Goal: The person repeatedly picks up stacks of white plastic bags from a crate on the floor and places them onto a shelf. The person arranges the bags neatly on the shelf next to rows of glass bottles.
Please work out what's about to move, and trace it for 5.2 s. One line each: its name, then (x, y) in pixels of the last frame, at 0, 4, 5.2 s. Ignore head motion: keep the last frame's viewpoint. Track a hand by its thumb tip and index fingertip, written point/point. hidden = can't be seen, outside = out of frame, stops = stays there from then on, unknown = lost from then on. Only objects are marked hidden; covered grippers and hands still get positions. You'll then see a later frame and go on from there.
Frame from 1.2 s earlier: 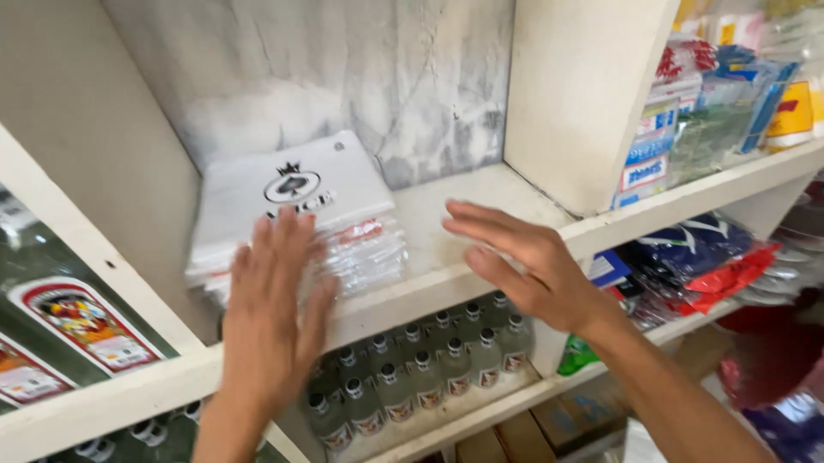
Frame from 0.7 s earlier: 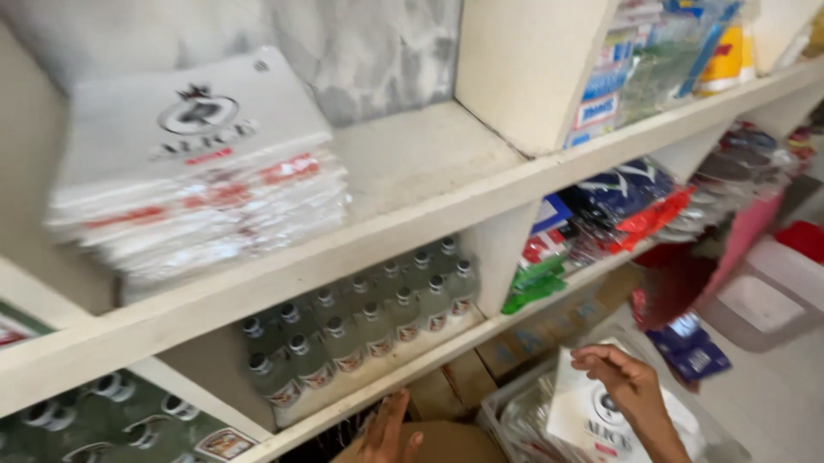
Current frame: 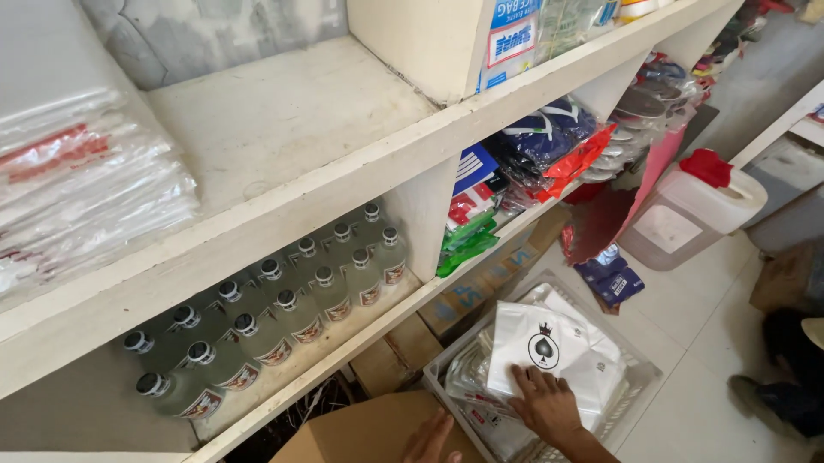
white ALICE plastic bag pack: (543, 356) (334, 345) outside
right hand: (511, 402)/(515, 365) (418, 322)/(404, 284) outside

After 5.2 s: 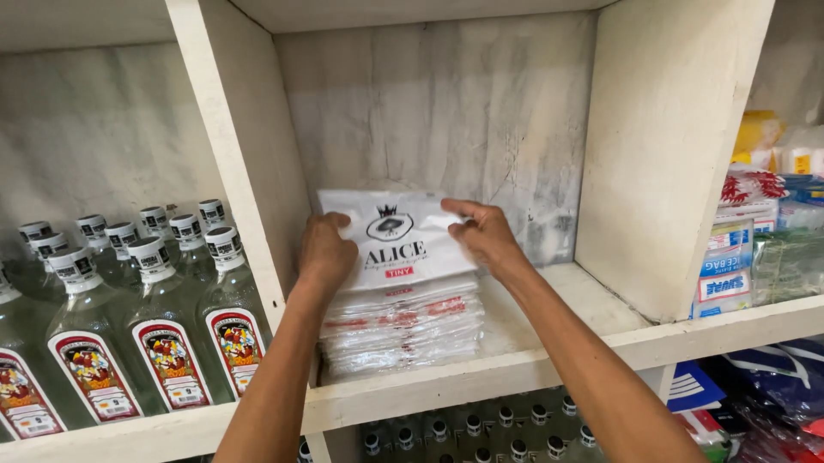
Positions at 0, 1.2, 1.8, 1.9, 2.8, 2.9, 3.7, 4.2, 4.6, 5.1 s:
white ALICE plastic bag pack: (393, 238) (395, 260) (394, 263) (394, 262) (394, 267) (393, 269) (396, 268) (396, 271) (397, 273) (392, 277)
left hand: (342, 244)/(346, 219) (375, 251)/(352, 235) (378, 255)/(352, 239) (378, 256)/(351, 238) (379, 260)/(354, 240) (378, 261)/(355, 241) (379, 261)/(355, 241) (377, 263)/(364, 240) (378, 265)/(366, 242) (384, 260)/(365, 243)
right hand: (450, 230)/(443, 206) (412, 246)/(426, 226) (420, 249)/(432, 234) (420, 247)/(431, 233) (384, 268)/(390, 250) (384, 269)/(389, 252) (388, 255)/(385, 237) (390, 266)/(386, 252) stops

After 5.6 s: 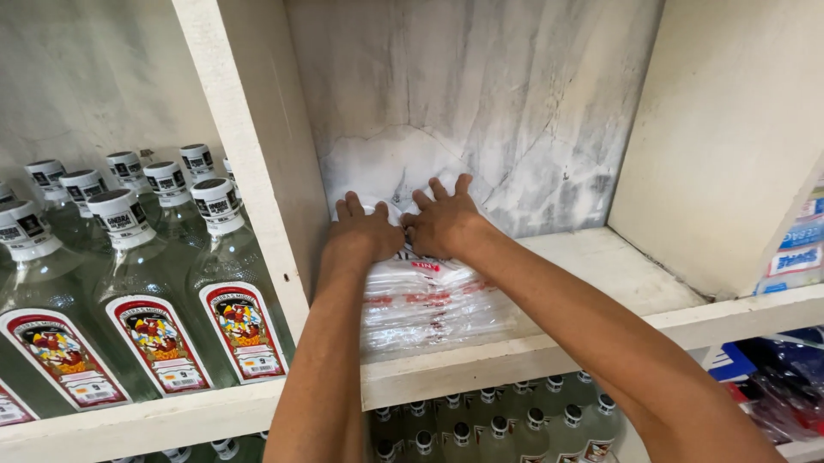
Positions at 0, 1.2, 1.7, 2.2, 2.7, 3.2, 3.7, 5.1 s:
white ALICE plastic bag pack: (415, 243) (416, 234) (416, 229) (412, 227) (403, 226) (402, 232) stops
left hand: (403, 225)/(382, 203) (403, 231)/(382, 199) (401, 219)/(365, 195) (400, 218)/(358, 197) (393, 218)/(351, 197) (396, 176)/(367, 159) (393, 209)/(360, 188) (388, 210)/(362, 188)
right hand: (411, 237)/(405, 221) (415, 210)/(419, 193) (435, 212)/(446, 189) (439, 210)/(448, 189) (444, 204)/(447, 187) (427, 183)/(436, 168) (430, 207)/(443, 189) (428, 208)/(444, 192)

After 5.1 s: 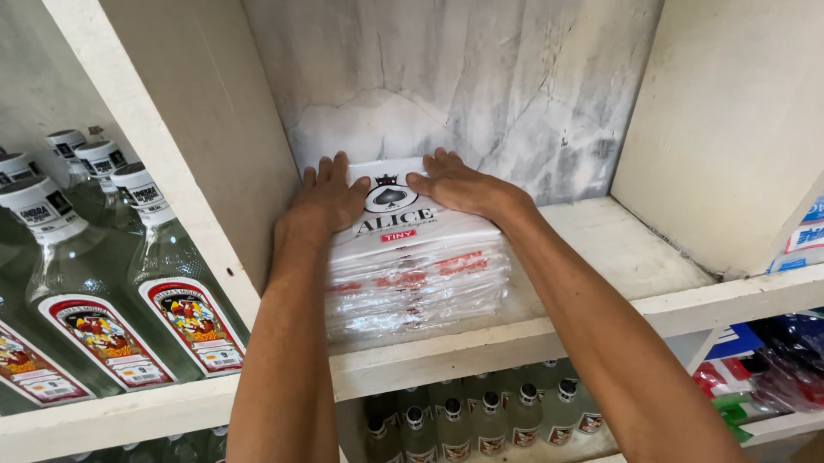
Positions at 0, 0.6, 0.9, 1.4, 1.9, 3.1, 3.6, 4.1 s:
white ALICE plastic bag pack: (391, 205) (393, 205) (392, 206) (386, 201) (382, 204) (367, 203) stops
left hand: (365, 180)/(337, 155) (370, 178)/(334, 162) (371, 179)/(333, 161) (371, 166)/(333, 147) (377, 197)/(328, 181) unknown
right hand: (408, 177)/(429, 158) (407, 178)/(429, 160) (410, 179)/(430, 158) (427, 183)/(441, 160) (420, 216)/(436, 186) outside outside outside

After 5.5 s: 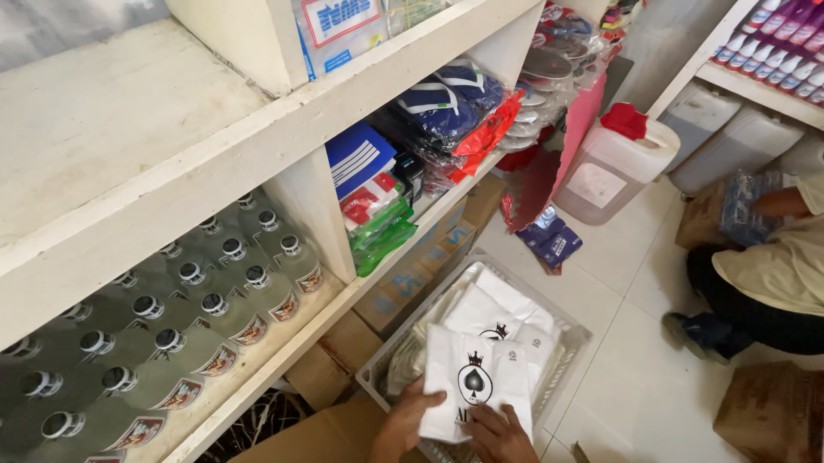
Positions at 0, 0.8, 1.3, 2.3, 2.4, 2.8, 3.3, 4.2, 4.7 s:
white ALICE plastic bag pack: (476, 387) (443, 403) (388, 409) (266, 404) (249, 401) outside outside outside outside
left hand: (445, 393)/(445, 371) (395, 423)/(393, 411) (342, 410)/(352, 394) (208, 448)/(213, 404) (190, 450)/(186, 415) outside outside outside outside
right hand: (472, 443)/(467, 424) (491, 389)/(486, 381) (429, 382)/(417, 373) (362, 369)/(347, 341) (353, 365)/(337, 340) (304, 409)/(301, 393) (294, 314)/(268, 286) (24, 381)/(30, 347) (252, 281)/(244, 300)

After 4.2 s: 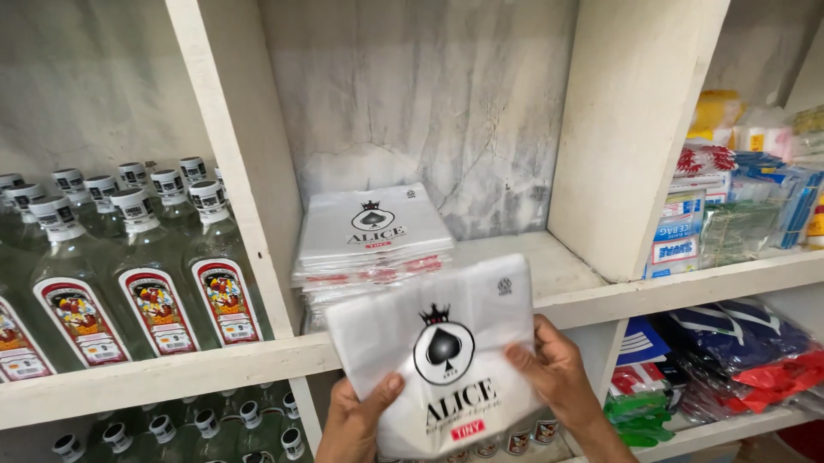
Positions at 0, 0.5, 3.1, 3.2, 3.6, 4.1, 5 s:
white ALICE plastic bag pack: (444, 359) (484, 407) (486, 443) (481, 422) (457, 361) (468, 367) (383, 190)
left hand: (401, 380)/(409, 366) (427, 406)/(437, 400) (385, 406)/(410, 400) (375, 387)/(387, 375) (406, 390)/(397, 348) (407, 389)/(401, 345) (312, 212)/(327, 176)
right hand: (516, 338)/(506, 331) (565, 358)/(548, 372) unknown

